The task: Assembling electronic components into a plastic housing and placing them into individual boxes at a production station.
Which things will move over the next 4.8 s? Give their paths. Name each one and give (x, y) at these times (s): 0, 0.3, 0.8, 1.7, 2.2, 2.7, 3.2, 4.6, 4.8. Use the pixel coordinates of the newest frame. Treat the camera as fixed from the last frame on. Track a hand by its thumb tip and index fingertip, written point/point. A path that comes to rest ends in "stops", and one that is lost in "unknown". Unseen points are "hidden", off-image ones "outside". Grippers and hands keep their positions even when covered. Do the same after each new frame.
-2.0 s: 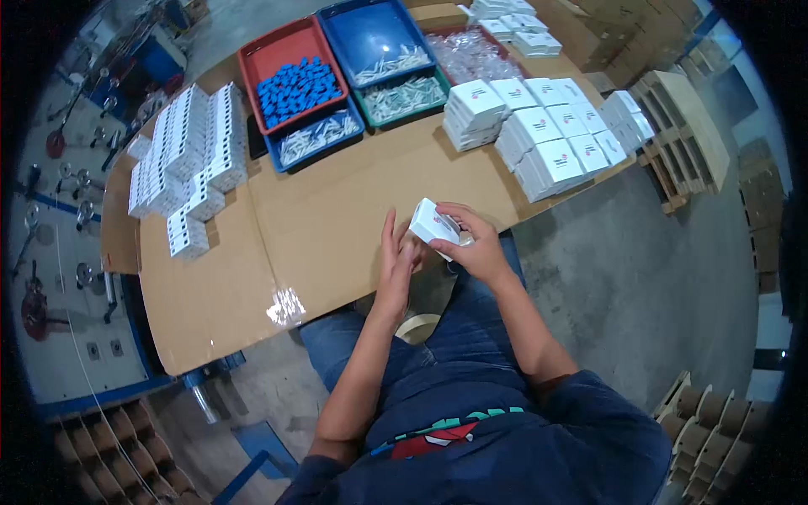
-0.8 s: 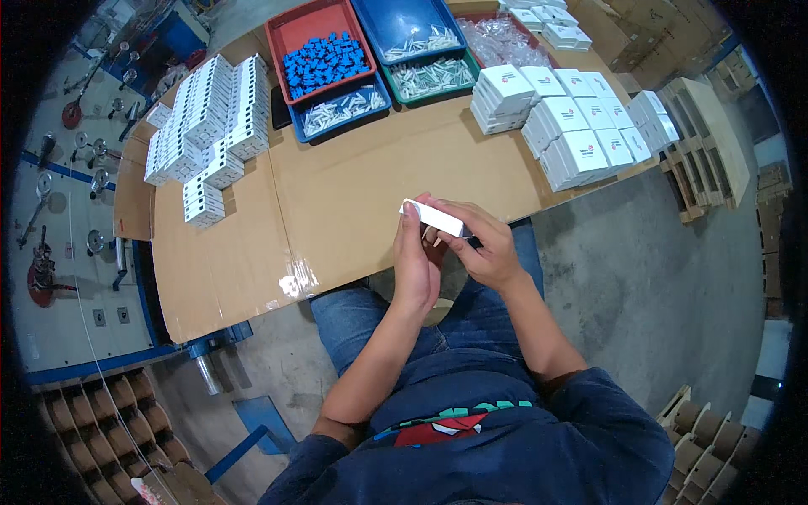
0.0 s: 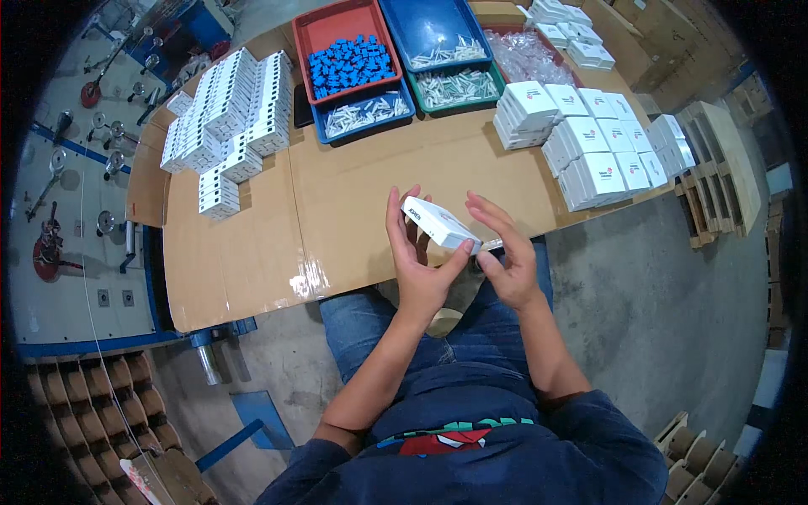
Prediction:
white square plastic housing base: (438, 227) (442, 229) (445, 230) (437, 232) (451, 239) (454, 245) (456, 246) (458, 237) (449, 245)
white square housing lid: (446, 220) (447, 221) (450, 225) (443, 227) (457, 235) (460, 242) (462, 244) (465, 234) (460, 245)
left hand: (470, 244)/(402, 189) (477, 255)/(412, 193) (473, 256)/(416, 193) (441, 231)/(411, 195) (432, 224)/(458, 224) (442, 230)/(466, 228) (444, 237)/(465, 230) (482, 288)/(436, 202) (431, 235)/(449, 221)
right hand: (470, 257)/(471, 213) (453, 258)/(454, 215) (455, 252)/(455, 215) (453, 275)/(459, 216) (445, 264)/(449, 207) (450, 273)/(445, 215) (463, 276)/(450, 226) (462, 270)/(459, 206) (445, 284)/(444, 222)

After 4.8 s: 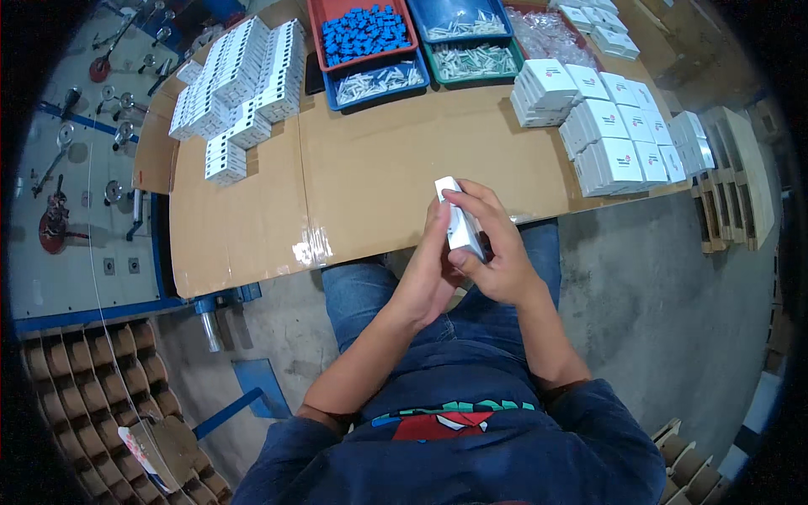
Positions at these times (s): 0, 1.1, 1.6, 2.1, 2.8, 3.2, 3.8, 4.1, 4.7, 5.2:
white square plastic housing base: (456, 218) (456, 230) (454, 228) (452, 231) (455, 239) (459, 240) (453, 240) (453, 240) (449, 230) (447, 238)
white square housing lid: (467, 218) (465, 228) (465, 227) (460, 227) (466, 237) (472, 238) (468, 233) (467, 232) (463, 227) (465, 235)
left hand: (437, 206)/(458, 194) (450, 226)/(464, 208) (441, 223)/(466, 212) (412, 205)/(454, 201) (437, 223)/(463, 213) (447, 227)/(472, 221) (437, 224)/(468, 221) (440, 226)/(460, 217) (472, 268)/(430, 197) (478, 278)/(426, 200)
right hand: (449, 259)/(452, 194) (466, 272)/(449, 205) (472, 273)/(448, 202) (453, 279)/(450, 200) (456, 288)/(446, 209) (471, 281)/(455, 215) (483, 274)/(450, 208) (491, 275)/(451, 203) (473, 254)/(451, 200) (480, 271)/(450, 212)

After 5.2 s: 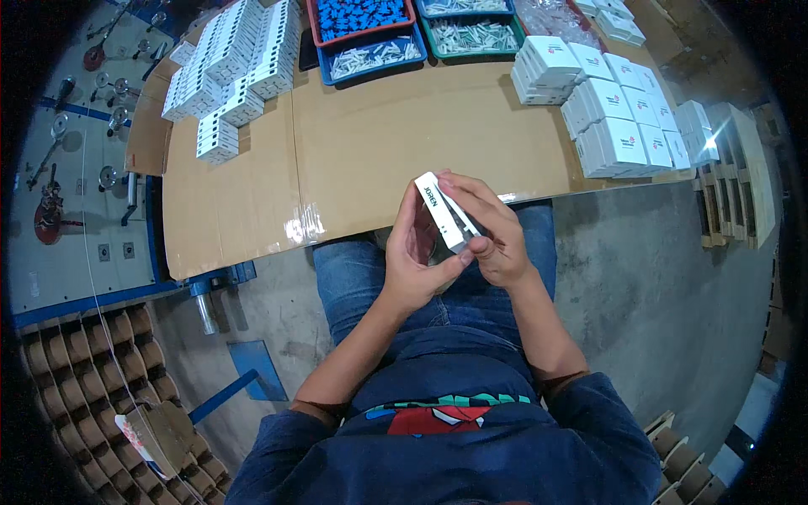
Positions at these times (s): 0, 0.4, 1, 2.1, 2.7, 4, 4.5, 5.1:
white square plastic housing base: (441, 212) (424, 212) (441, 222) (428, 216) (428, 216) (430, 218) (430, 213) (404, 187)
white square housing lid: (460, 210) (442, 205) (463, 215) (439, 196) (438, 194) (446, 193) (482, 173) (476, 154)
left hand: (472, 255)/(420, 173) (412, 198)/(439, 190) (437, 211)/(464, 208) (445, 216)/(423, 185) (444, 214)/(427, 190) (448, 221)/(426, 190) (444, 219)/(421, 179) (425, 204)/(383, 167)
right hand: (474, 247)/(444, 184) (449, 260)/(445, 176) (466, 266)/(441, 194) (454, 218)/(438, 188) (455, 211)/(438, 189) (471, 197)/(452, 193) (518, 186)/(488, 189) (485, 166)/(476, 167)

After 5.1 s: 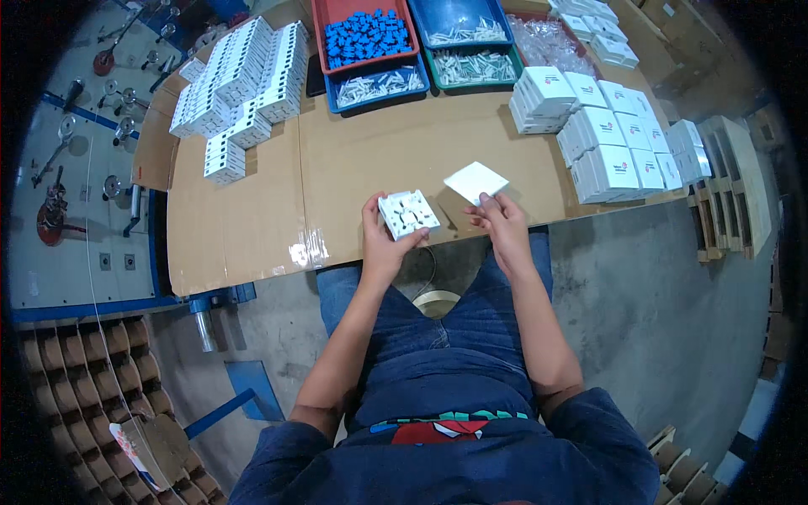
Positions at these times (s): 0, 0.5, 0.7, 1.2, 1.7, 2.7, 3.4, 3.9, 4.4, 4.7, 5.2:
white square plastic housing base: (408, 215) (398, 193) (402, 184) stops
white square housing lid: (476, 183) (457, 168) stops
small clear zip bag: hidden hidden hidden hidden hidden hidden hidden (548, 81) (456, 214) (446, 215) (440, 214)
left hand: (427, 231)/(387, 194) (413, 215)/(366, 179) (415, 208)/(373, 172) stops
right hand: (484, 195)/(476, 196) (473, 190)/(470, 172) (464, 190)/(466, 171) (457, 192)/(466, 175) (464, 190)/(470, 174) (559, 65)/(557, 65) (559, 55)/(556, 48) (546, 84)/(538, 67) (471, 215)/(469, 207) (454, 208)/(453, 206) (444, 219)/(447, 214)

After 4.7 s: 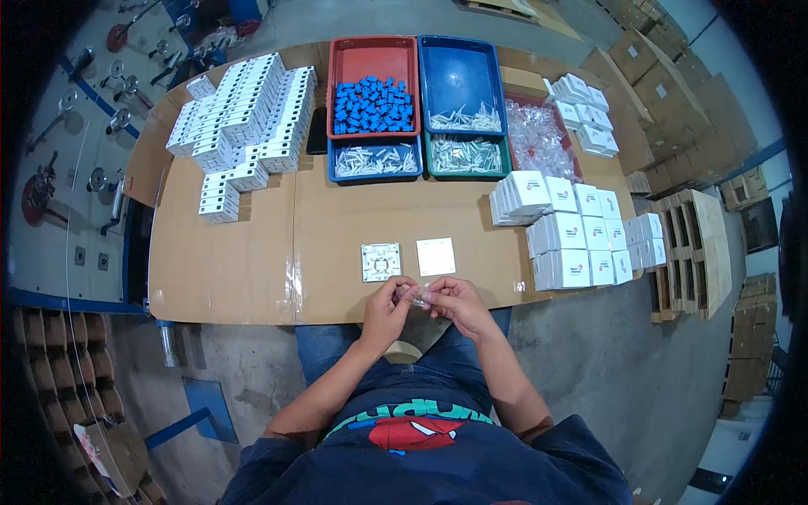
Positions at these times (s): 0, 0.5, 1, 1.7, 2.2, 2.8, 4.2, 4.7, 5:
small clear zip bag: (420, 298) (414, 295) (411, 301) (412, 299) (407, 305) (403, 315) (405, 298) (355, 273) (353, 273)
left hand: (414, 291)/(412, 287) (413, 295)/(407, 294) (406, 297)/(404, 296) (410, 300)/(404, 303) (400, 298)/(392, 302) (402, 295)/(414, 325) (402, 291)/(410, 304) (366, 274)/(359, 264) (363, 273)/(350, 263)
right hand: (428, 293)/(428, 291) (418, 298)/(420, 294) (414, 297)/(415, 297) (416, 300)/(420, 299) (416, 313)/(412, 307) (411, 315)/(409, 309) (412, 300)/(405, 293) (461, 206)/(457, 198) (494, 128)/(489, 122)

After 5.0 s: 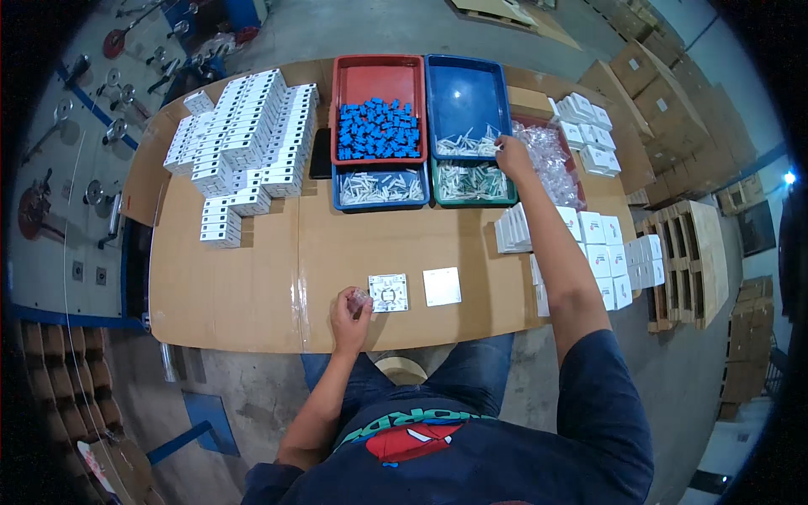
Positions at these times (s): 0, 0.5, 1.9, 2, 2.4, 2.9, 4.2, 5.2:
small white plastic stick part: hidden hidden (416, 264) (396, 276) hidden hidden hidden hidden
right hand: (500, 151)/(494, 145) (476, 142)/(475, 137) (415, 261)/(417, 254) (398, 275)/(400, 269) (375, 295)/(376, 291) (404, 193)/(404, 188) (381, 281)/(380, 279) (366, 280)/(365, 271)

